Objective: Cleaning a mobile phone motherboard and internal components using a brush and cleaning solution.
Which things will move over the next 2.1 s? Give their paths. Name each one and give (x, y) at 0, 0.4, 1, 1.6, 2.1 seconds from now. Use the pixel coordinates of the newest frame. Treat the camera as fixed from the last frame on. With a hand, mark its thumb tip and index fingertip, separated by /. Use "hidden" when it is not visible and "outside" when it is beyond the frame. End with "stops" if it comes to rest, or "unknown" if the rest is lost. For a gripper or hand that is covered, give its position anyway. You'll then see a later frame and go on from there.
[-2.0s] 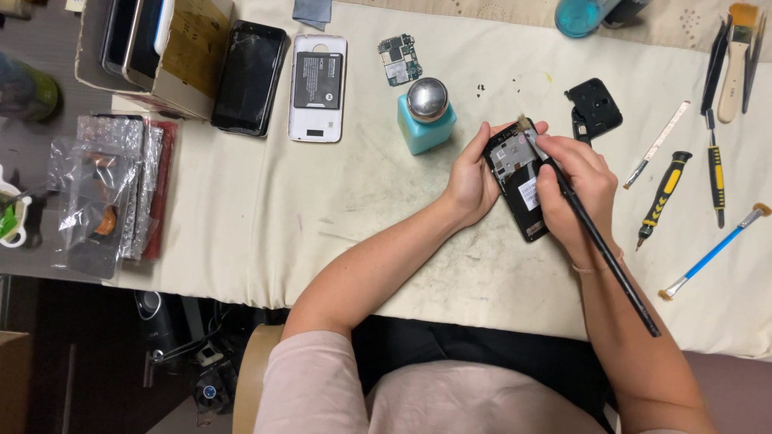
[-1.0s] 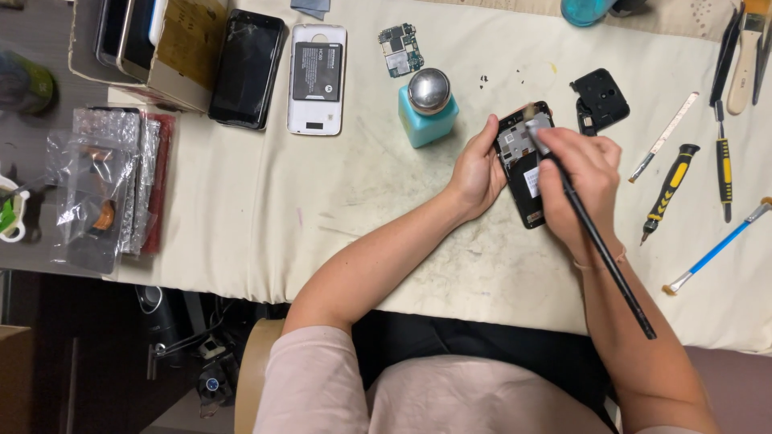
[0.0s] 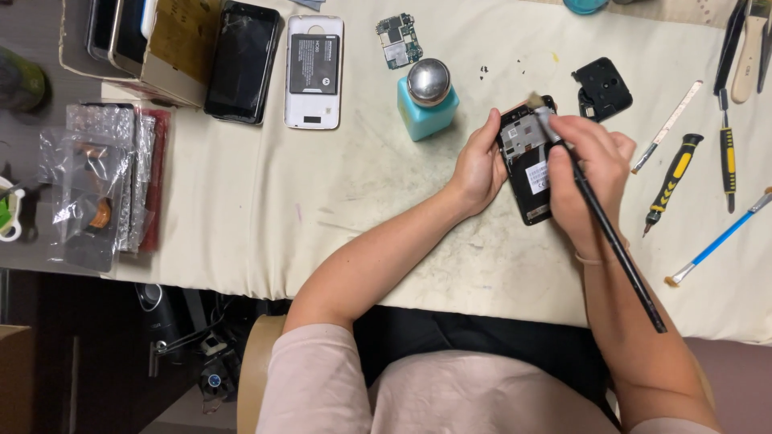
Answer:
long black-handled brush: (597, 213) (601, 218) (611, 235) (653, 223) (676, 225)
left hand: (496, 110)/(530, 103) (496, 107)/(532, 102) (492, 105)/(530, 98) (492, 107)/(529, 102) (519, 121)/(521, 115)
right hand: (558, 145)/(548, 123) (557, 152)/(544, 130) (538, 168)/(524, 148) (582, 158)/(563, 143) (637, 148)/(629, 121)

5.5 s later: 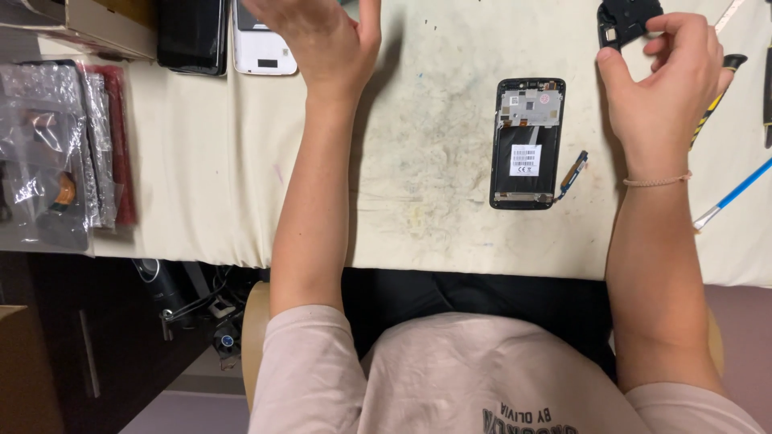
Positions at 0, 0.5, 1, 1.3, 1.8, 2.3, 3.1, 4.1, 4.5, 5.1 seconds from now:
opened black phone chassis: (527, 143) (527, 143) (527, 143) (532, 142) (480, 132) (467, 129) (465, 129) (472, 136) stops
small brush with clear speckled handle: (727, 14) (727, 14) (727, 14) (727, 14) (727, 14) (727, 14) (745, 20) (649, 24) (634, 36) (632, 36)
black plastic inner phone cover: (628, 18) (630, 35) outside stops
small blue circuit board: (573, 172) (573, 172) (573, 172) (573, 172) (581, 128) (544, 78) (542, 72) stops
right hand: (611, 55)/(654, 26) (619, 40)/outside (652, 91)/(664, 76) (595, 195)/(597, 153) (656, 160)/(688, 118) (767, 123)/outside (723, 29)/(714, 41) (613, 13)/(617, 13) (591, 45)/(598, 48) (585, 41)/(595, 52)

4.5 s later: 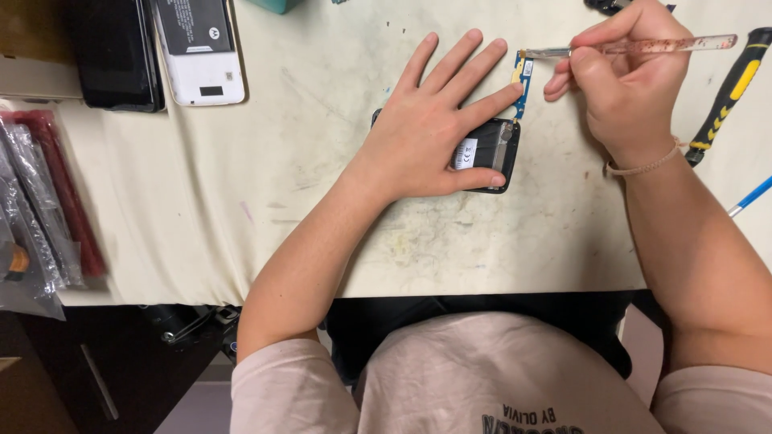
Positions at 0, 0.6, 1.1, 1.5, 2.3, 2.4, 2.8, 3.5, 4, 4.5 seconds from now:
small brush with clear speckled handle: (627, 48) (624, 49) (624, 49) (628, 46) (635, 47) (636, 47) (627, 53) (618, 60) (610, 69) (620, 60)
left hand: (512, 185)/(522, 88) (507, 185)/(513, 114) (507, 181)/(511, 113) (506, 176)/(510, 112) stops
right hand: (580, 41)/(587, 46) (572, 37)/(585, 51) (579, 43)/(586, 53) (581, 41)/(597, 46) (586, 49)/(605, 48) (589, 51)/(606, 48) (581, 50)/(604, 53) (569, 51)/(589, 61) (560, 64)/(577, 76) (571, 63)/(584, 70)

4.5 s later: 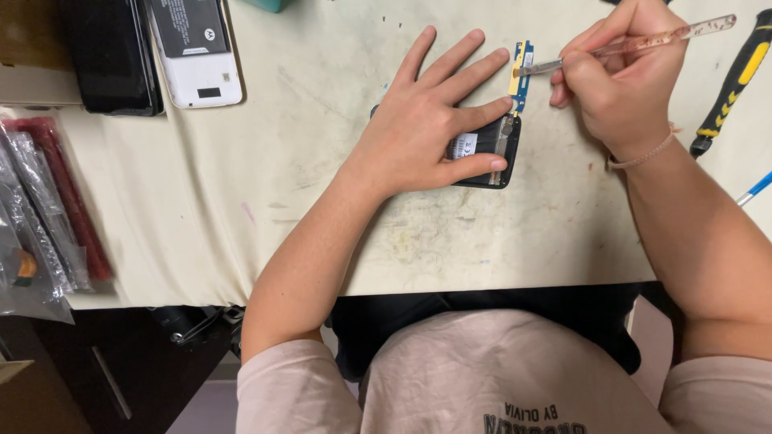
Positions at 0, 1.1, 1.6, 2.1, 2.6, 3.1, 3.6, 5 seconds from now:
opened black phone chassis: (450, 145) (451, 144) (451, 146) (450, 145) (451, 145) (450, 145) (449, 145) (425, 124)
small brush with clear speckled handle: (624, 47) (638, 45) (633, 53) (633, 46) (629, 51) (627, 58) (633, 64) (589, 17)
small blue circuit board: (521, 75) (523, 74) (522, 75) (525, 73) (528, 75) (542, 82) (542, 82) (518, 45)
left hand: (508, 167)/(511, 106) (509, 168)/(513, 105) (509, 168)/(513, 106) (510, 169)/(512, 105) (509, 169)/(514, 104) (508, 187)/(524, 123) (504, 196)/(516, 133) (480, 160)/(494, 92)
right hand: (573, 52)/(587, 59) (589, 50)/(602, 60) (581, 68)/(594, 71) (594, 55)/(602, 66) (574, 57)/(584, 71) (588, 62)/(598, 76) (590, 73)/(595, 90) (532, 62)/(547, 30)

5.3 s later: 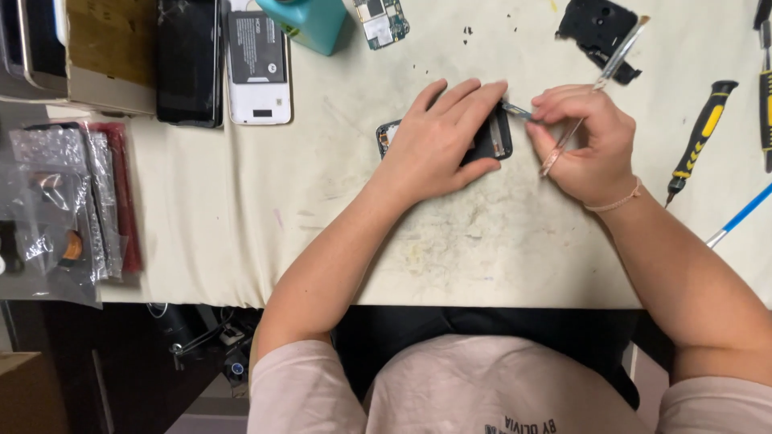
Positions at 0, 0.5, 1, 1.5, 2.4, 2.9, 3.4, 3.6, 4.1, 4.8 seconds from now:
small brush with clear speckled handle: (595, 95) (572, 107) (578, 112) (577, 105) (577, 108) (578, 112) (581, 111) (586, 108) (593, 104) (601, 102)
small blue circuit board: (519, 111) (499, 125) (508, 121) stops
left hand: (497, 168)/(499, 92) (502, 169)/(496, 114) (478, 178)/(496, 118) (477, 196)/(502, 124) (484, 191)/(502, 124) (475, 198)/(503, 122) (476, 202)/(504, 128) (476, 204)/(504, 131) (478, 214)/(509, 126) (484, 220)/(508, 132)
right hand: (528, 119)/(549, 118) (532, 116)/(537, 112) (556, 109)/(551, 96) (543, 101)/(533, 96) (542, 102)/(531, 103) (540, 111)/(526, 113) (546, 108)/(531, 111) (551, 104)/(537, 109) (558, 107)/(543, 112) (568, 115)/(550, 119)

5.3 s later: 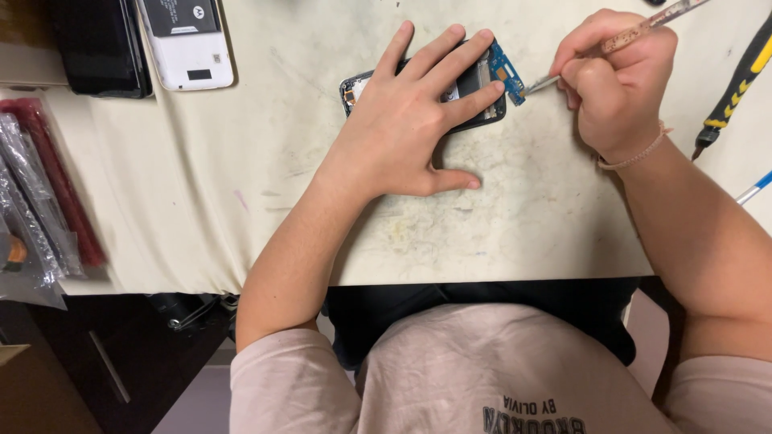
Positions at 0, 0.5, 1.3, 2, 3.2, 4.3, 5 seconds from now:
opened black phone chassis: (425, 95) (425, 95) (424, 98) (424, 98) (423, 100) (410, 106) (388, 128)
small brush with clear speckled handle: (621, 41) (610, 47) (604, 42) (608, 41) (616, 45) (550, 84) (550, 84)
blue-handled brush: (760, 184) (760, 184) (760, 184) (760, 184) (760, 184) outside (711, 190)
small blue circuit board: (507, 74) (508, 73) (506, 78) (508, 78) (507, 80) (509, 83) (476, 113)
left hand: (473, 192)/(501, 85) (474, 191)/(500, 86) (474, 196)/(503, 95) (480, 195)/(501, 94) (484, 195)/(500, 94) (490, 181)/(498, 79) (488, 186)/(501, 106)
right hand: (573, 66)/(554, 73) (570, 71)/(551, 79) (561, 53)/(543, 64) (558, 50)/(541, 58) (567, 57)/(548, 64) outside (747, 158)/outside

